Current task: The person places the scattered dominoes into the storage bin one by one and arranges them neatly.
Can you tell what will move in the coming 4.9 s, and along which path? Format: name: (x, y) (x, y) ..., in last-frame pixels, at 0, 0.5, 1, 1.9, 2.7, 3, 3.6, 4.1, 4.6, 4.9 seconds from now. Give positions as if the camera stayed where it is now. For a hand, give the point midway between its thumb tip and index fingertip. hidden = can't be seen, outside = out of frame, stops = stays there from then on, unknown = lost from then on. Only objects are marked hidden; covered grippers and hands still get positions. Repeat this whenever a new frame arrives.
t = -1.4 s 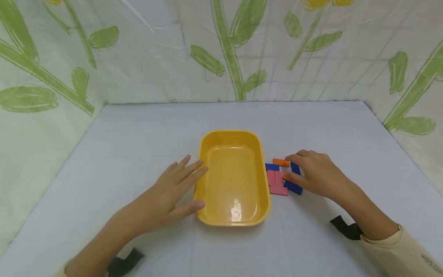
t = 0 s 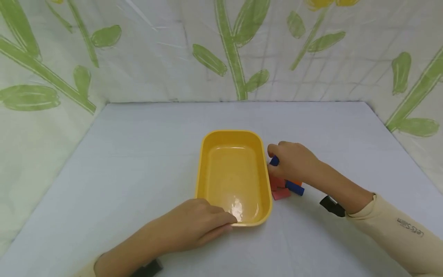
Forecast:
blue domino: (275, 161) (259, 144) (233, 162) (230, 165) (217, 158) stops
right hand: (268, 163) (253, 149) (230, 162) (228, 193) (215, 189) (212, 187) (224, 169) (273, 160) (294, 175) (293, 177)

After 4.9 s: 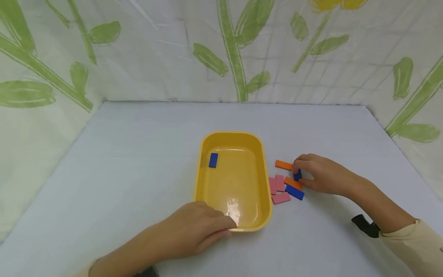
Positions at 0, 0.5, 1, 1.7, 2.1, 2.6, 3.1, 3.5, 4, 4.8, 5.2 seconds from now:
blue domino: (298, 174) (299, 171) (277, 163) (249, 168) (239, 174) (228, 169) (222, 163) (221, 162) stops
right hand: (293, 181) (292, 178) (273, 169) (245, 174) (235, 179) (228, 171) (221, 166) (219, 165) (217, 166) (233, 165) (261, 174)

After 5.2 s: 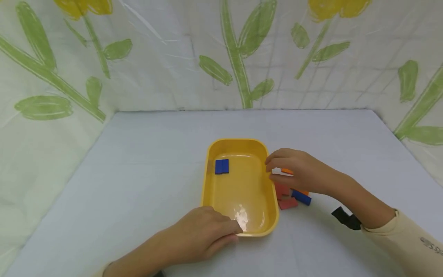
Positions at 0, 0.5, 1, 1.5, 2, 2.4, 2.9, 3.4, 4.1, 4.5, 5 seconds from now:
blue domino: (301, 198) (300, 196) (301, 199) (302, 201) (303, 207) (304, 208) (303, 204) (293, 187) (269, 171) (258, 170) (249, 169)
right hand: (267, 179) (292, 203) (294, 210) (296, 212) (296, 214) (297, 215) (296, 210) (288, 194) (265, 178) (256, 178) (246, 176)

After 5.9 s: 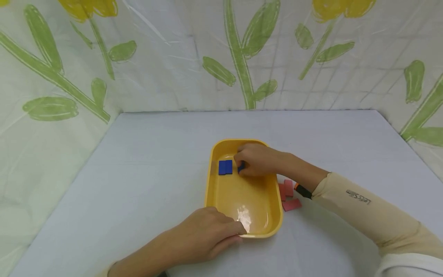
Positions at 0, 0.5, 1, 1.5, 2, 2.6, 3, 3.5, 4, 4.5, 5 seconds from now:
orange domino: (292, 171) (292, 171) (292, 171) (292, 171) (292, 171) (292, 171) (292, 171) (294, 173) (292, 175) (290, 172) (274, 162)
right hand: (239, 173) (229, 170) (228, 170) (228, 170) (245, 170) (284, 169) (293, 177) (290, 178) (287, 179) (285, 177) (271, 167)

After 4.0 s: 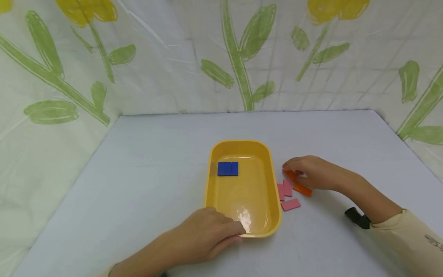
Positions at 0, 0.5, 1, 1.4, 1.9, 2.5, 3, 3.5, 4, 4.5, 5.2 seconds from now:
orange domino: (291, 175) (289, 171) (273, 161) (260, 164) (251, 170) (246, 170) (242, 168) stops
right hand: (286, 179) (284, 177) (270, 167) (257, 172) (247, 176) (242, 175) (235, 170) (233, 169) (250, 164) (289, 191) (294, 199)

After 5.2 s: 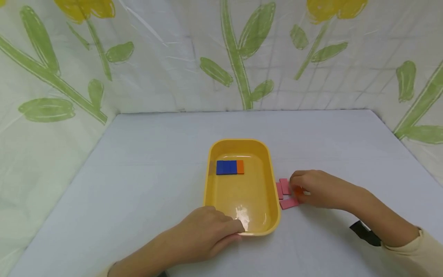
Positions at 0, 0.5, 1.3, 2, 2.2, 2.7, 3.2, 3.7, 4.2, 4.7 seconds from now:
orange domino: (298, 191) (300, 195) (293, 189) (268, 169) (261, 168) (253, 167) (248, 165) stops
right hand: (293, 197) (296, 202) (290, 194) (265, 175) (258, 173) (250, 173) (241, 168) (237, 166) (267, 160) (283, 191)

